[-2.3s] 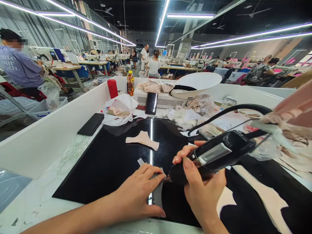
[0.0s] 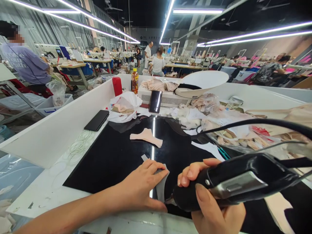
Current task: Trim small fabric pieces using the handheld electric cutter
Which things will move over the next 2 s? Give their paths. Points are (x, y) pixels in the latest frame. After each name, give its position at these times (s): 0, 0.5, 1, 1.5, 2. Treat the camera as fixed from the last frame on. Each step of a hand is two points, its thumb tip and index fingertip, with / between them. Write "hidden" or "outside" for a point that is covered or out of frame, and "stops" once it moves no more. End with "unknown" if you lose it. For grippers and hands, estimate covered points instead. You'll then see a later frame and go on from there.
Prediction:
black handheld electric cutter: (237, 183) (227, 169) (218, 158) (211, 149) (208, 155)
thin grey fabric piece: (161, 187) (166, 172) (167, 174) (167, 177) (165, 175)
left hand: (167, 214)/(171, 179) (166, 191)/(166, 177) (162, 185)/(164, 183) (156, 181)/(164, 179) (156, 182)/(164, 179)

